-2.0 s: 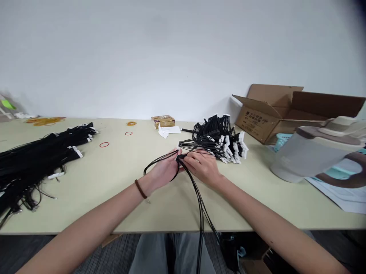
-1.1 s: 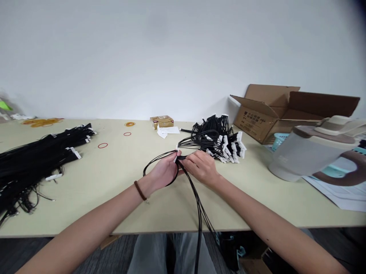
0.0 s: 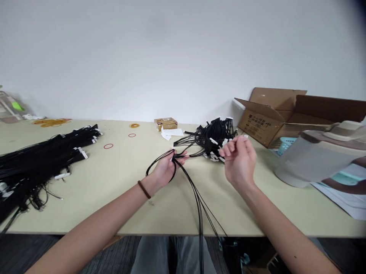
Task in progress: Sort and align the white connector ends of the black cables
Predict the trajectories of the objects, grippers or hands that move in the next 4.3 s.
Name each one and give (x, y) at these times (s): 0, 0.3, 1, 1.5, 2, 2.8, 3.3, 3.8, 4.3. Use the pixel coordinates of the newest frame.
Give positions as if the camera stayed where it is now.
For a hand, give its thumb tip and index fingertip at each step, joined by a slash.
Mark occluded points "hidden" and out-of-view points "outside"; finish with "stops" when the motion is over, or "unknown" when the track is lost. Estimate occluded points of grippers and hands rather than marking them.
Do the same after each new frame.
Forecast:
black multi-wire cable with white connectors: (176, 158) (180, 160) (182, 161) (184, 163) (185, 165) (187, 166) (183, 163) stops
left hand: (177, 151)/(178, 153) (181, 153)/(182, 154) (184, 154)/(188, 157) (186, 155)/(188, 159) (187, 157)/(188, 161) (190, 158)/(187, 165) (185, 155)/(185, 157) (188, 160)/(188, 161) (184, 157)/(186, 158)
right hand: (240, 136)/(234, 142) (215, 150)/(212, 147) (199, 160)/(200, 162) (196, 161)/(197, 163) (195, 161)/(197, 164) (195, 163)/(197, 167) (191, 172)/(186, 171) (190, 171)/(185, 170) (191, 168)/(185, 166)

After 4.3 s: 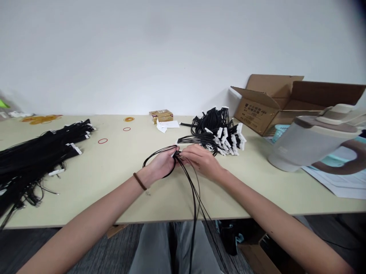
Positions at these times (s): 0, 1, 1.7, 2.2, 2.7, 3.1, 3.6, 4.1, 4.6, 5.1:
black multi-wire cable with white connectors: (177, 155) (174, 152) (175, 152) (178, 156) (181, 157) (178, 152) (180, 152) (177, 149) (180, 151) (171, 148)
left hand: (179, 148)/(181, 149) (177, 143)/(181, 146) (177, 142)/(179, 146) (181, 145)/(179, 152) (184, 148)/(181, 155) (180, 145)/(182, 149) (183, 147)/(183, 150) (176, 142)/(177, 144) (181, 146)/(180, 149) (171, 142)/(171, 144)
right hand: (186, 158)/(180, 157) (192, 152)/(193, 155) (192, 151)/(192, 155) (190, 152)/(190, 155) (190, 153)/(190, 155) (190, 150)/(190, 148) (213, 136)/(213, 130) (191, 159)/(183, 159) (188, 158)/(182, 157) (238, 127)/(228, 129)

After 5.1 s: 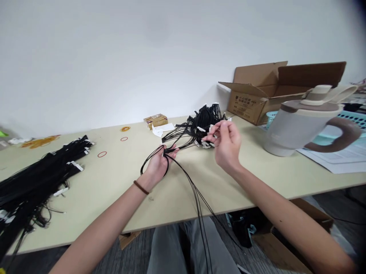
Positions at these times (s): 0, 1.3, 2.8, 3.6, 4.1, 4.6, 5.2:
left hand: (167, 147)/(167, 148) (171, 147)/(175, 148) (172, 148)/(173, 149) (174, 149)/(175, 150) (168, 147)/(170, 150) stops
right hand: (224, 124)/(216, 127) (186, 153)/(186, 152) (185, 164)/(179, 166) (183, 160)/(176, 159) unknown

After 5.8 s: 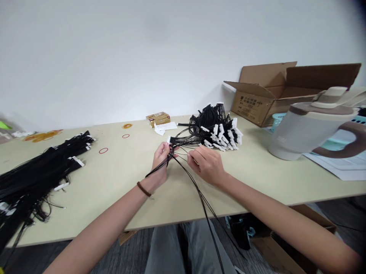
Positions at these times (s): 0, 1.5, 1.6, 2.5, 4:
black multi-wire cable with white connectors: (172, 154) (180, 159) (181, 159) (177, 154) (169, 152)
left hand: (170, 143)/(172, 149) (180, 149)/(180, 157) (180, 150)/(181, 157) (177, 147)/(180, 151) (170, 145)/(173, 148)
right hand: (190, 155)/(192, 161) (187, 155)/(190, 159) (188, 156)/(190, 159) (209, 135)/(209, 131) (221, 130)/(215, 125)

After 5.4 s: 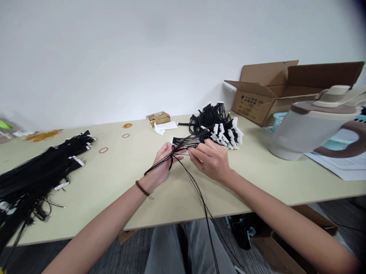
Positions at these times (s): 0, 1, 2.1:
right hand: (191, 152)/(193, 155) (192, 153)/(192, 156) (188, 163)/(183, 164)

